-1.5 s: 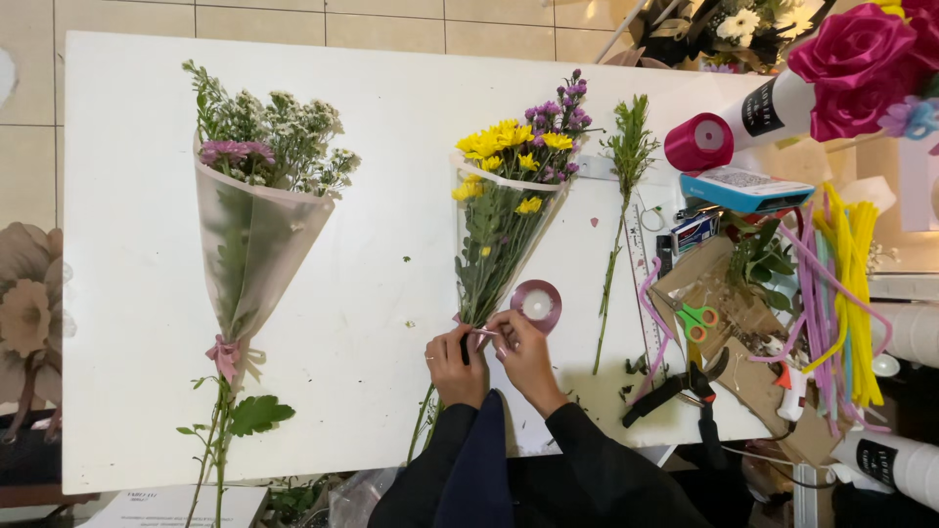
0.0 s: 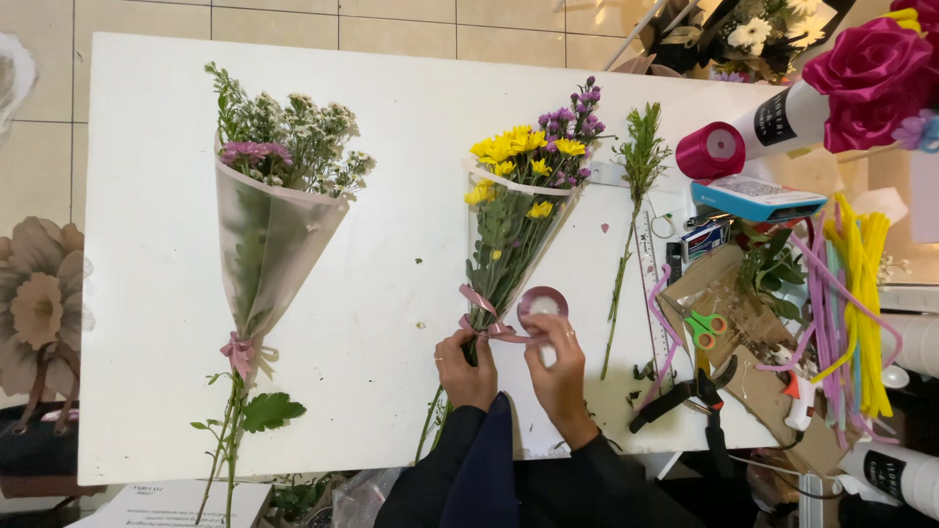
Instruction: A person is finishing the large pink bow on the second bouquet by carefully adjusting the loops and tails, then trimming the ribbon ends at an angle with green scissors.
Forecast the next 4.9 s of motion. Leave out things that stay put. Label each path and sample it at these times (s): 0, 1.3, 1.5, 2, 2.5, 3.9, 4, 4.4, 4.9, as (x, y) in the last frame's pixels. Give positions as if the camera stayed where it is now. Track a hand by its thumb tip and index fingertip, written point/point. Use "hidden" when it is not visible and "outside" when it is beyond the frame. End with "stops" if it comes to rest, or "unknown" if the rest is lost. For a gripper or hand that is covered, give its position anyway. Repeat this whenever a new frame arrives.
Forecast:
yellow and purple bouquet in clear wrap: (512, 238) (517, 208) (518, 202) (524, 206) (528, 206) (536, 211) (535, 211) (537, 207) (537, 201)
dusty pink ribbon strip: (494, 329) (505, 308) (511, 297) (519, 302) (527, 297) (527, 312) (526, 312) (525, 309) (520, 302)
left hand: (480, 336)/(470, 335) (497, 314)/(478, 300) (510, 308)/(489, 288) (521, 307)/(497, 292) (517, 286)/(518, 270) (547, 175)/(528, 168) (543, 176)/(517, 164) (545, 159)/(526, 161) (547, 153)/(535, 150)
right hand: (530, 340)/(523, 319) (499, 314)/(514, 310) (510, 306)/(524, 288) (517, 300)/(538, 281) (520, 305)/(541, 277) (540, 302)/(550, 290) (546, 303)/(552, 292) (553, 306)/(557, 292) (544, 293)/(553, 286)

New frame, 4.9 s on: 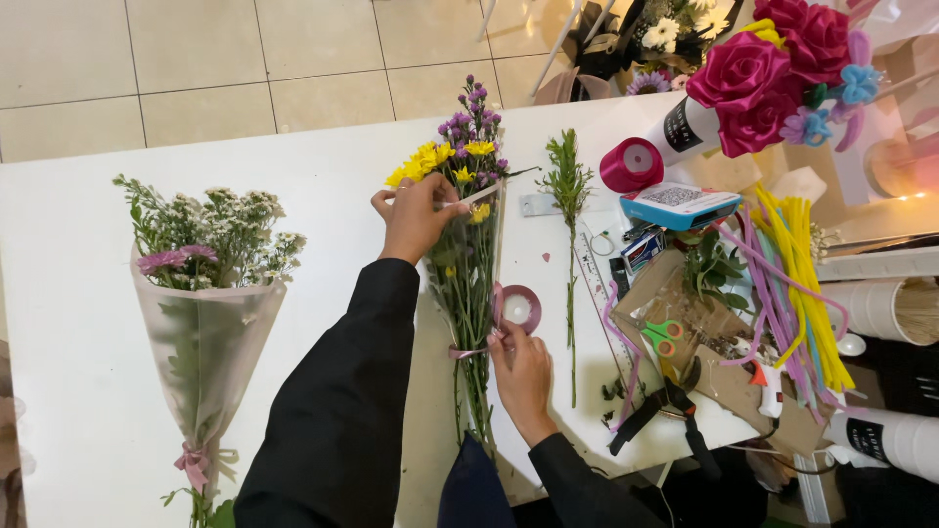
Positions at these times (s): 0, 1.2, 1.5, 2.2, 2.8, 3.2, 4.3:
dusty pink ribbon strip: (469, 352) (468, 347) (467, 347) (469, 348) (465, 351) (470, 363) (449, 357)
left hand: (464, 205)/(451, 204) (448, 326)/(452, 322) (429, 322)/(431, 317) (400, 311)/(399, 308) (454, 321)/(453, 305) (468, 385)/(457, 353) (377, 357)/(390, 370)
right hand: (491, 340)/(500, 328) (490, 341)/(485, 328) (494, 339)/(489, 332) (505, 352)/(505, 348) (478, 355)/(471, 333) (485, 373)/(481, 341) (567, 364)/(552, 361)

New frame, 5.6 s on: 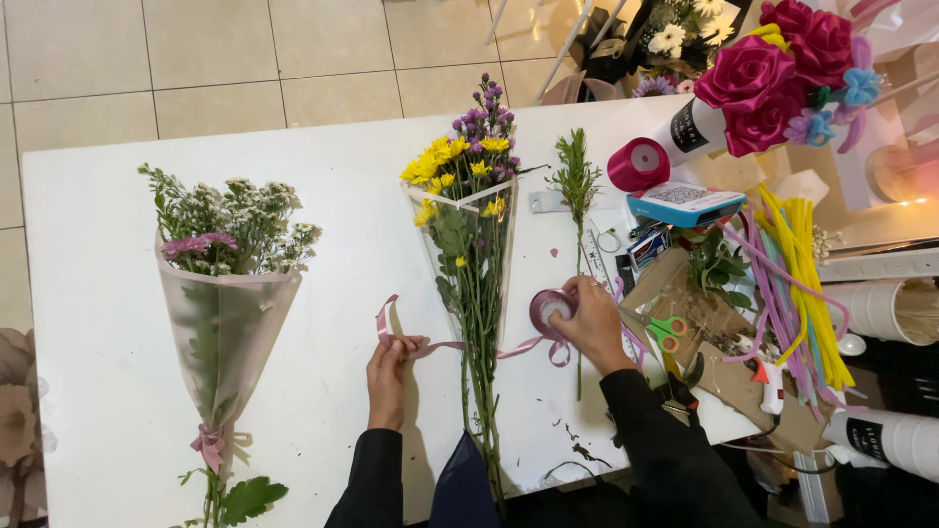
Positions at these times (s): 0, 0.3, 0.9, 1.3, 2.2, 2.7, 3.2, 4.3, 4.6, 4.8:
dusty pink ribbon strip: (453, 345) (450, 350) (452, 348) (451, 335) (447, 322) (436, 317) stops
dusty pink ribbon spool: (552, 312) (590, 287) (580, 290) stops
left hand: (396, 340)/(410, 351) (359, 336)/(374, 352) (340, 319)/(366, 316) (396, 302)/(421, 304) (416, 330)/(437, 329) (412, 332)/(362, 330) (482, 329)/(464, 311) (482, 340)/(470, 325) (480, 342)/(469, 328) (483, 349)/(471, 333)
right hand: (556, 318)/(567, 293) (593, 290)/(607, 271) (515, 358)/(515, 349) (529, 329)/(531, 330) (469, 203)/(481, 216) (469, 203)/(476, 207) (470, 194)/(476, 199) (476, 200)/(479, 204) (469, 204)/(479, 214) (471, 209)/(484, 220)

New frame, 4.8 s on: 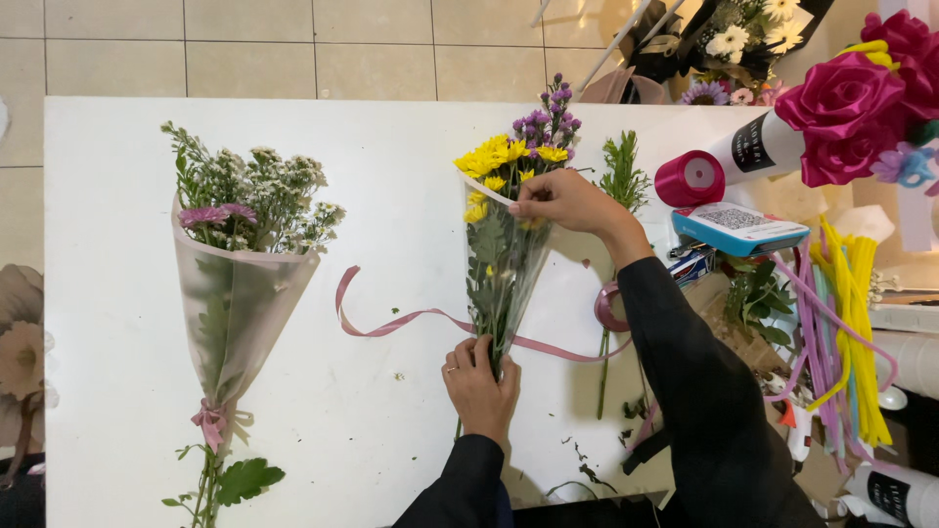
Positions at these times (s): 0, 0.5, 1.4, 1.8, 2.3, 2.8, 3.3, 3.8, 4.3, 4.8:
dusty pink ribbon strip: (455, 320) (455, 320) (455, 320) (455, 320) (455, 320) (455, 320) (455, 320) (509, 343) (506, 342) (421, 318)
left hand: (501, 357)/(491, 339) (495, 348)/(493, 351) (488, 349)/(491, 344) (488, 349)/(488, 347) (492, 349)/(490, 348) (493, 351)/(494, 348) (489, 345)/(490, 354) (487, 345)/(485, 348) (487, 341)/(457, 331) (490, 341)/(451, 335)
right hand: (509, 209)/(521, 223) (508, 210)/(521, 220) (509, 210)/(513, 222) (546, 195)/(530, 186) (515, 213)/(514, 215) (515, 208)/(514, 210) (560, 231)/(571, 219) (530, 344)/(530, 344) (517, 369)/(515, 345) (443, 334)/(431, 314)

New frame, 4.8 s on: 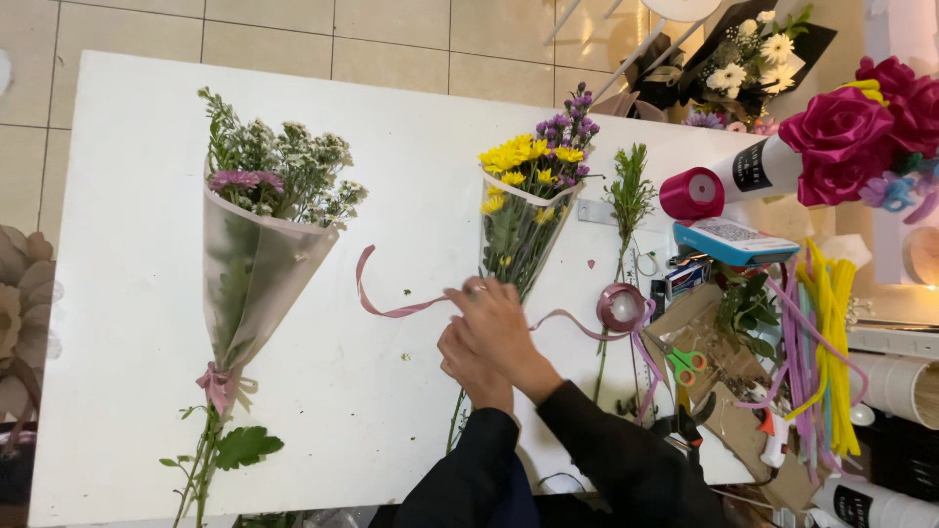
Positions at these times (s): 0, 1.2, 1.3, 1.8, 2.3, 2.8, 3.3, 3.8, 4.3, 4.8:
dusty pink ribbon strip: (440, 299) (535, 334) (537, 339) (525, 337) stops
left hand: (499, 330)/(461, 322) (498, 332)/(499, 321) (499, 332)/(500, 322) (501, 329)/(499, 320) (498, 329)/(497, 319) (499, 328)/(494, 318) (505, 331)/(509, 310) (501, 334)/(493, 314) stops
right hand: (458, 317)/(448, 297) (613, 345)/(623, 339) (609, 340)/(633, 329) (538, 301)/(549, 294) (528, 322)/(534, 309) (528, 347)/(524, 338) (530, 326)/(524, 320) (529, 317)/(518, 317) (522, 323)/(513, 322) (515, 317)/(510, 322)

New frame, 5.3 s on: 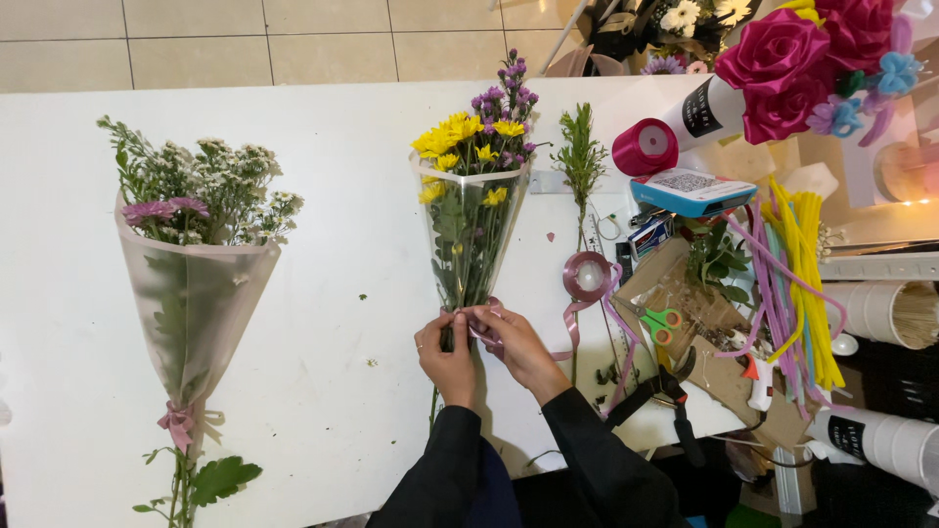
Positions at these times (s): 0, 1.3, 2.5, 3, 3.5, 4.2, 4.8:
dusty pink ribbon strip: (478, 320) (454, 317) (450, 304) stops
left hand: (459, 317)/(455, 320) (365, 259)/(365, 254) (481, 339)/(437, 317) (469, 333)/(449, 315) (475, 310)/(453, 305) (464, 312)/(454, 317) (463, 312)/(448, 309)
right hand: (474, 306)/(469, 312) (503, 345)/(501, 346) (461, 180)/(457, 174) (464, 186)/(469, 196) (466, 182)/(465, 186) (469, 193)/(471, 194) (467, 185)/(465, 185)

